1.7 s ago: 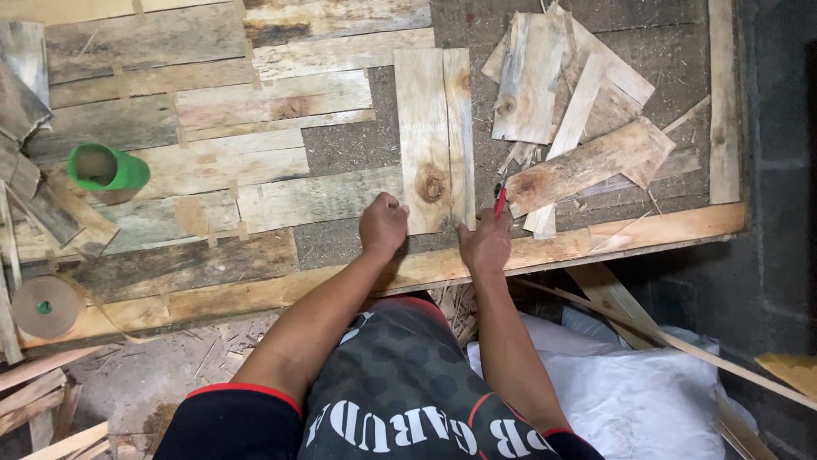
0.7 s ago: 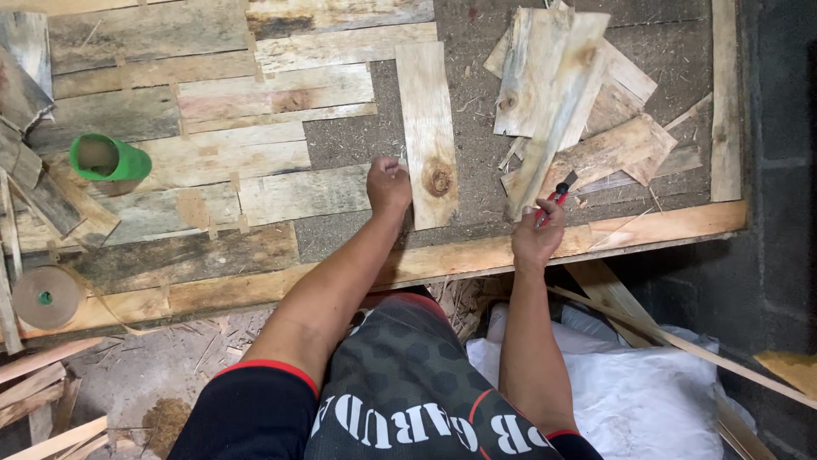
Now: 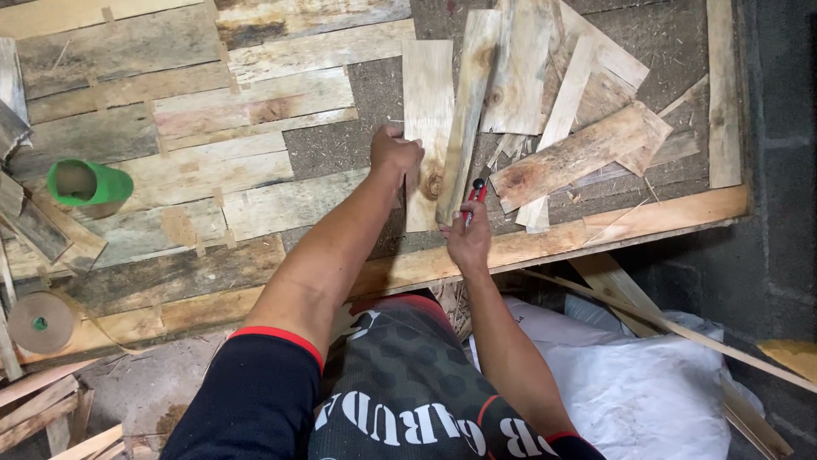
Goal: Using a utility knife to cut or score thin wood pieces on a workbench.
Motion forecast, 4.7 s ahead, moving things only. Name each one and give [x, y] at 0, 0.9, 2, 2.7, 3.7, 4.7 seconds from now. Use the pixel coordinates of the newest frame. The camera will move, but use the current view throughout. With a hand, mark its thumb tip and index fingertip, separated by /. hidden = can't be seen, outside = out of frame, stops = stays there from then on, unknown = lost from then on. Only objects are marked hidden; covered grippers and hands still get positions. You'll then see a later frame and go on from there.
red utility knife: [475, 198] [481, 194] [492, 205] [469, 195] [484, 199] [490, 197]
wide pale wood slat with round knot: [429, 133] [438, 122] [356, 129] [360, 136] [364, 151] [365, 152]
narrow wood strip with brown and grey stain: [468, 115] [472, 102] [476, 127] [435, 136] [447, 135] [446, 138]
left hand: [414, 149]/[400, 134] [426, 149]/[410, 135] [385, 153]/[382, 154] [369, 142]/[360, 123] [370, 180]/[355, 144] [395, 162]/[410, 140]
right hand: [456, 213]/[462, 204] [463, 207]/[470, 198] [470, 221]/[476, 213] [421, 221]/[457, 195] [441, 216]/[469, 197] [446, 218]/[471, 199]

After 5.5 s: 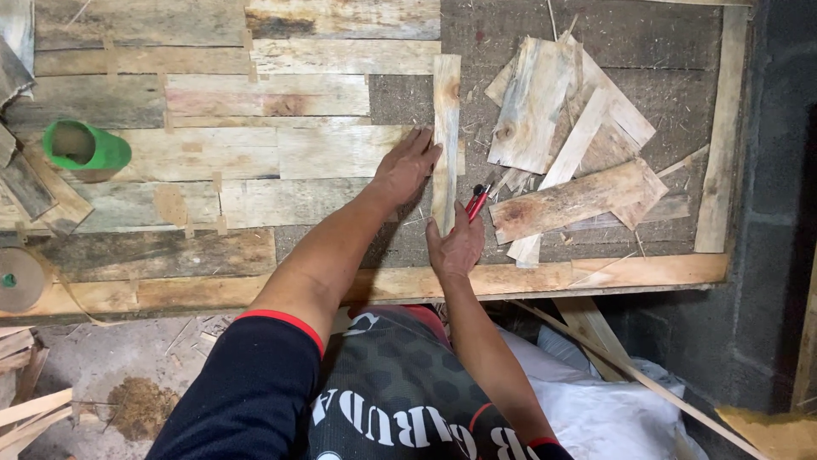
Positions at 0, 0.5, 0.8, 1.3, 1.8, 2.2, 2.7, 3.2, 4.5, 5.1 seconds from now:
red utility knife: [476, 203] [476, 203] [474, 201] [475, 201] [475, 202] [475, 201] [466, 159] [458, 159] [458, 207] [459, 165]
left hand: [418, 173]/[439, 145] [414, 166]/[436, 143] [413, 165]/[436, 143] [438, 182]/[437, 146] [439, 183]/[437, 149] [437, 183]/[438, 142] [425, 170]/[441, 137] stops
right hand: [431, 224]/[460, 204] [430, 221]/[459, 201] [429, 221]/[458, 201] [430, 223]/[458, 202] [432, 223]/[458, 201] [432, 224]/[458, 202] [466, 183]/[462, 155] [462, 177]/[467, 147] [466, 229]/[464, 202] [465, 182]/[466, 157]

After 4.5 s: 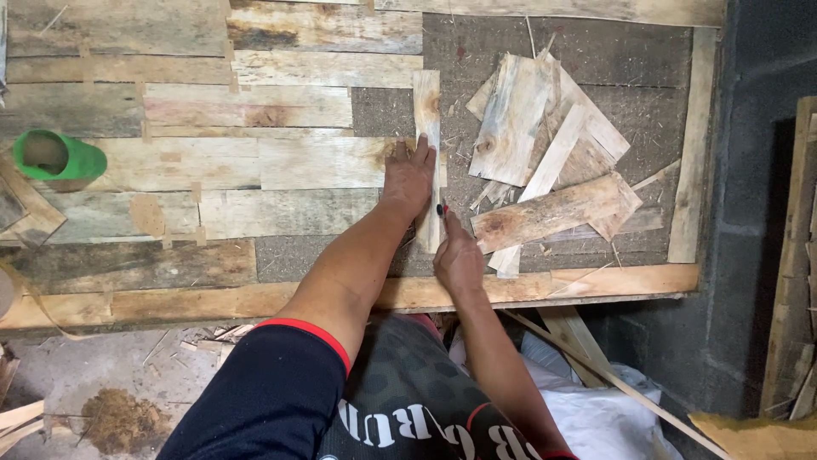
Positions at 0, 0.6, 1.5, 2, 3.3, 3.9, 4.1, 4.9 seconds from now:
red utility knife: [444, 216] [444, 174] [444, 212] [445, 161] [440, 211] [445, 165] [442, 169] [440, 212]
right hand: [452, 238]/[450, 212] [450, 192]/[452, 167] [455, 233]/[451, 209] [452, 175]/[451, 149] [450, 233]/[448, 207] [451, 180]/[452, 153] [450, 184]/[449, 159] [452, 231]/[448, 207]

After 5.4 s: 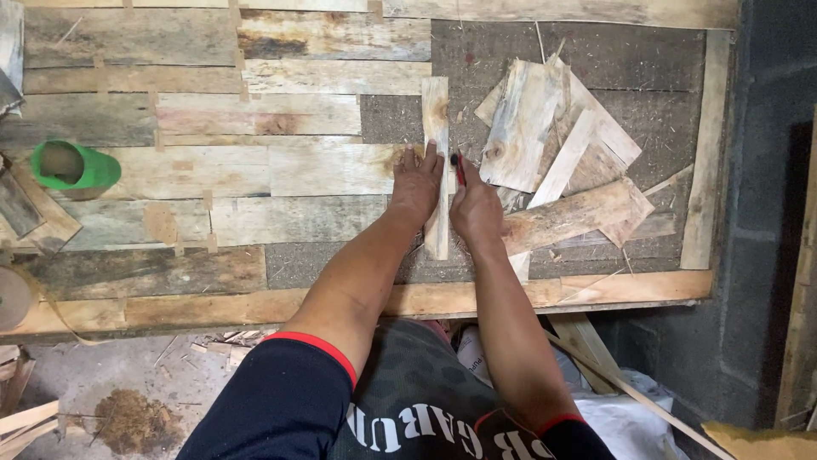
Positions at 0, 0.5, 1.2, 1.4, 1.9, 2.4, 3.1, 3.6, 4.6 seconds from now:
red utility knife: [458, 170] [454, 178] [452, 213] [453, 224] [457, 163] [455, 184] [455, 219] [455, 164] [451, 216]
right hand: [465, 187]/[466, 159] [462, 191]/[459, 166] [461, 236]/[459, 210] [461, 247]/[461, 220] [464, 180]/[466, 152] [461, 199]/[460, 178] [464, 240]/[463, 218] [461, 180]/[463, 153] [461, 238]/[456, 211]

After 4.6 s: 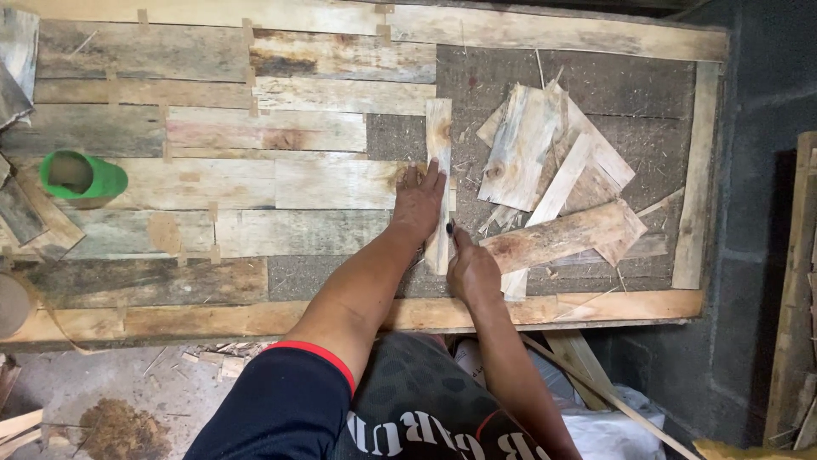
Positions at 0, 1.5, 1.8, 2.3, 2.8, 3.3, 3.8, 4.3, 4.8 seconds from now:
red utility knife: [452, 233] [510, 243] [565, 251] [552, 233] [556, 241] [556, 246] [556, 261] [554, 249] [548, 252]
wide pale wood slat with round knot: [365, 184] [372, 194] [369, 193] [370, 193] [376, 216] [369, 235] [391, 254] [365, 240] [362, 249]
narrow wood strip with brown and grey stain: [439, 185] [457, 188] [537, 188] stops
left hand: [427, 203]/[441, 170] [387, 207]/[407, 167] [388, 202]/[409, 169] [420, 191]/[430, 177] [427, 202]/[432, 192] [420, 219]/[421, 211] [427, 231]/[429, 226] [420, 221]/[413, 221] [420, 226]/[414, 229]
right hand: [461, 254]/[456, 228] [467, 256]/[495, 245] [511, 255]/[543, 252] [507, 221]/[509, 215] [492, 207]/[486, 208] [483, 214]/[481, 212] [491, 232]/[483, 228] [468, 223]/[476, 214] [464, 220]/[465, 216]

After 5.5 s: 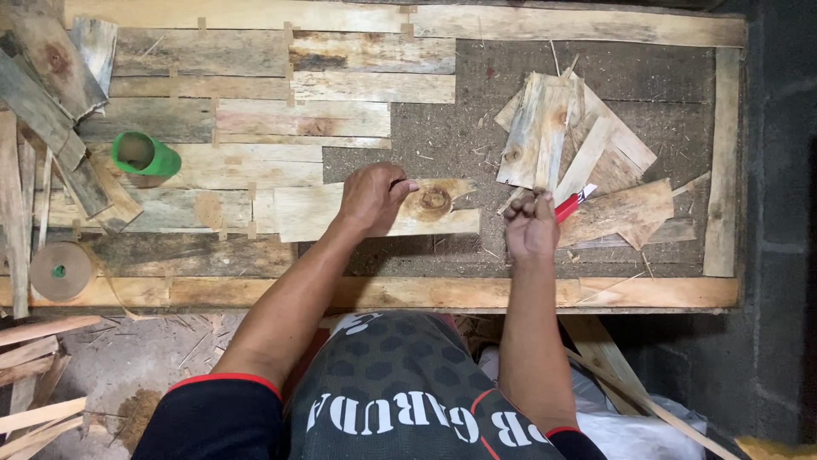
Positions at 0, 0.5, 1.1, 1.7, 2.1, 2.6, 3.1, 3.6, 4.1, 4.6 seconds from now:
wide pale wood slat with round knot: [378, 211] [398, 185] stops
narrow wood strip with brown and grey stain: [550, 162] [550, 162] [541, 164] [539, 160] [466, 166] [451, 170] stops
small wood chip: [514, 199] [503, 242] stops
left hand: [417, 186]/[399, 199] [432, 161]/[420, 169] [433, 193]/[428, 174] [430, 197]/[424, 178] [414, 189]/[424, 177] [427, 189]/[442, 167] [426, 188]/[441, 165] [425, 195]/[443, 164] [428, 189]/[442, 167] [431, 201]/[443, 168]
right hand: [543, 193]/[532, 195] [524, 224]/[554, 219] [528, 221]/[558, 219] [518, 223]/[547, 215] [454, 238]/[483, 224] [435, 241]/[464, 214] stops

